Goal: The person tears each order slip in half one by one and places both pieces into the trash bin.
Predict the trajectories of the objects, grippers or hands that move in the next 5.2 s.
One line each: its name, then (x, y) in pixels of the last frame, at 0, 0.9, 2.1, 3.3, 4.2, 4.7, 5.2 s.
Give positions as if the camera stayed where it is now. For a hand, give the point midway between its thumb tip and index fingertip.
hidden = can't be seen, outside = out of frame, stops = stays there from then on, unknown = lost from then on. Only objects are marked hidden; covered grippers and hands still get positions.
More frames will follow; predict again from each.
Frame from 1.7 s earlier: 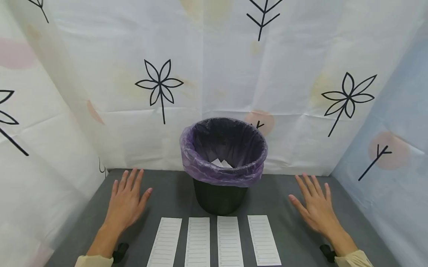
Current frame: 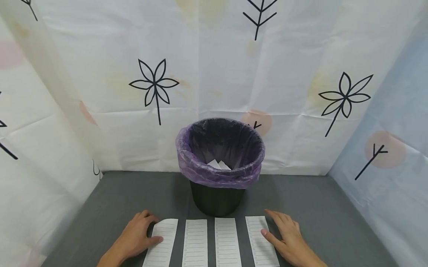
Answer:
white lined order slip: (161, 243) (164, 238) (218, 246) (221, 242) (223, 242) stops
left hand: (159, 233) (166, 230) (219, 244) (215, 234) (218, 232) (219, 229) (220, 228)
right hand: (263, 222) (261, 223) (236, 231) (240, 233) (234, 229) (232, 230) (227, 228)

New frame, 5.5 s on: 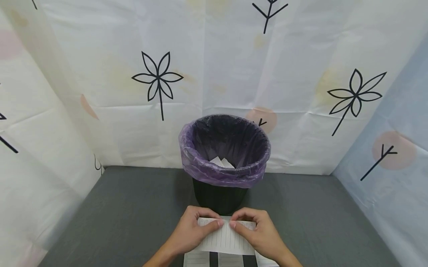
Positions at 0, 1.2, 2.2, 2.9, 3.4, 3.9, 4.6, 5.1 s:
white lined order slip: (226, 237) (224, 234) (211, 221) (200, 218) (182, 186) (191, 150) (203, 127) (208, 133)
half of a lined order slip: hidden hidden (243, 226) (259, 218) (276, 195) (269, 163) (245, 135) (235, 142)
left hand: (223, 224) (223, 219) (214, 211) (204, 204) (185, 169) (189, 132) (201, 110) (207, 119)
right hand: (229, 224) (230, 222) (245, 212) (262, 205) (281, 181) (273, 147) (246, 119) (233, 128)

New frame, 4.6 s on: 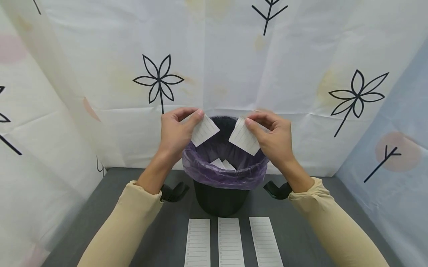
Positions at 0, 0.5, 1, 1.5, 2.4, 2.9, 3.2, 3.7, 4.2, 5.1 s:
white lined order slip: (203, 129) (209, 135) (208, 145) hidden hidden hidden hidden hidden hidden hidden
half of a lined order slip: (245, 136) (235, 144) (232, 156) hidden hidden hidden hidden hidden hidden hidden
left hand: (201, 112) (208, 121) (210, 124) (208, 122) (175, 138) (162, 162) (165, 177) (176, 199) (185, 208) (189, 226)
right hand: (246, 120) (233, 130) (234, 130) (237, 128) (268, 147) (280, 173) (281, 187) (269, 204) (254, 212) (242, 220)

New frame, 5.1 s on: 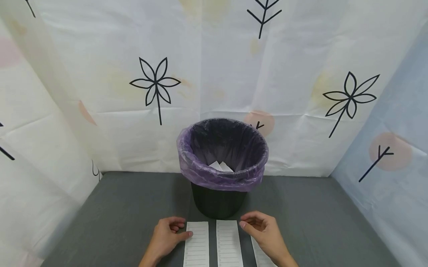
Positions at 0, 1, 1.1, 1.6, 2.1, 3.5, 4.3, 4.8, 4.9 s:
white lined order slip: (197, 245) (196, 244) (196, 244) (197, 244) (207, 249) (216, 245) (220, 252) stops
left hand: (187, 229) (187, 236) (187, 236) (194, 232) (207, 237) (209, 239) (217, 244) (217, 238) (217, 237)
right hand: (241, 221) (235, 228) (235, 229) (234, 229) (230, 232) (233, 229) (224, 238) stops

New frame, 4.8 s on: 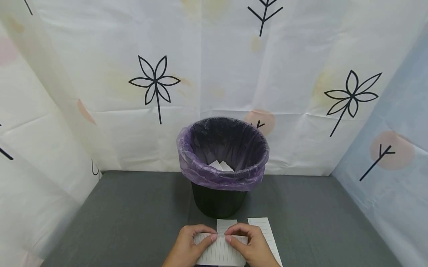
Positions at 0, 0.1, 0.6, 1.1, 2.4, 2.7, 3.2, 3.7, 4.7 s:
white lined order slip: (221, 251) (221, 249) (221, 249) (221, 250) (219, 250) (219, 248) (219, 246) (219, 245) (204, 236)
left hand: (217, 238) (217, 237) (218, 237) (219, 238) (217, 233) (216, 231) (216, 229) (216, 228) (207, 218)
right hand: (225, 237) (225, 237) (223, 238) (222, 238) (221, 235) (221, 233) (222, 232) (223, 231) (229, 227)

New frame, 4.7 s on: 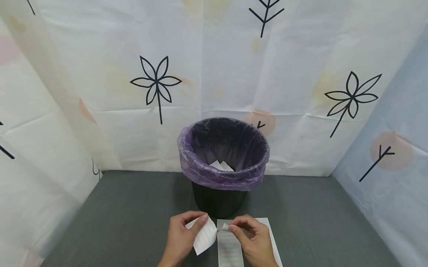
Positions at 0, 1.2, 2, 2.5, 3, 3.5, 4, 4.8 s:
white lined order slip: (204, 235) (200, 229) (191, 218) (188, 180) (203, 147) (207, 143) (215, 153) hidden
half of a lined order slip: (229, 228) (235, 226) (241, 228) (252, 203) (251, 157) (244, 145) (235, 162) hidden
left hand: (207, 217) (200, 212) (190, 202) (184, 163) (199, 129) (205, 127) (206, 129) (200, 156)
right hand: (229, 226) (235, 224) (243, 219) (258, 193) (258, 145) (248, 130) (243, 133) (255, 157)

